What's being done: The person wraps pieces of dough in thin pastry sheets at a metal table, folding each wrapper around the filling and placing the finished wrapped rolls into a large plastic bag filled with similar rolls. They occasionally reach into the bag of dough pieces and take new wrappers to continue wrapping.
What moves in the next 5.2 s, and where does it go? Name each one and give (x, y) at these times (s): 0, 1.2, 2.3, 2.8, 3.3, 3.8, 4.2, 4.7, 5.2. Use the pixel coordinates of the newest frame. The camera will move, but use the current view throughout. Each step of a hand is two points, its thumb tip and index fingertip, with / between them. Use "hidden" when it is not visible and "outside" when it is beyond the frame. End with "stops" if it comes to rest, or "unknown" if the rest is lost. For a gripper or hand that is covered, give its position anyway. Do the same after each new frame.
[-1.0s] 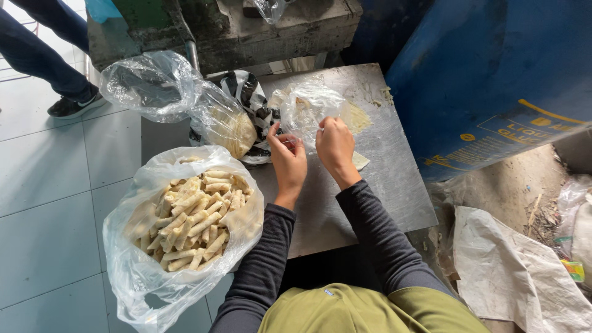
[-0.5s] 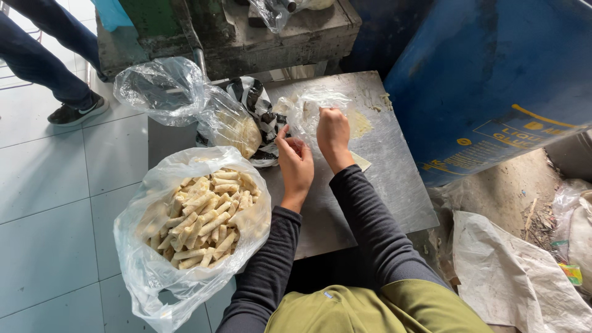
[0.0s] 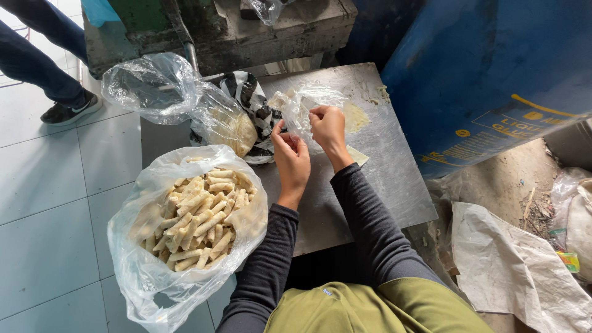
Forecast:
small clear plastic spoon: hidden (379, 163) (385, 160) (324, 117) hidden hidden hidden hidden hidden
clear plastic bag of filling: (306, 109) (319, 111) stops
left hand: (301, 140)/(283, 121) (339, 167)/(323, 162) (337, 160)/(336, 155) (343, 163)/(339, 158) (349, 164)/(345, 158) (347, 170)/(345, 163) (340, 160)/(342, 162) (339, 158)/(338, 157) (341, 153)/(335, 151)
right hand: (309, 112)/(308, 111) (393, 172)/(387, 168) (402, 167)/(389, 159) (324, 123)/(336, 123) (363, 163)/(367, 160) (357, 163)/(355, 158) (354, 166)/(351, 161) (347, 158)/(352, 154) (345, 154)/(352, 151)

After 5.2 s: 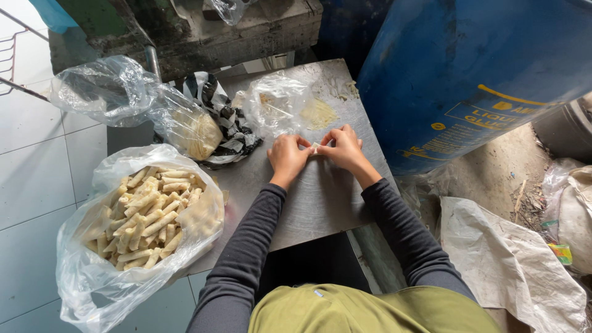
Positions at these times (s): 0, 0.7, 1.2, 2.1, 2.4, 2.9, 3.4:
thin pastry wrapper: (314, 149) (316, 147) (318, 175) (289, 168) hidden hidden hidden
left hand: (313, 150)/(307, 148) (313, 150)/(309, 147) (314, 176)/(311, 174) (294, 170)/(283, 170) (143, 208)/(129, 217) (254, 181)/(245, 168) (284, 165)/(279, 157)
right hand: (318, 150)/(325, 147) (319, 147)/(322, 145) (324, 174)/(326, 173) (330, 140)/(334, 147) (334, 130)/(334, 123) (311, 129)/(312, 124) (328, 98)/(327, 100)

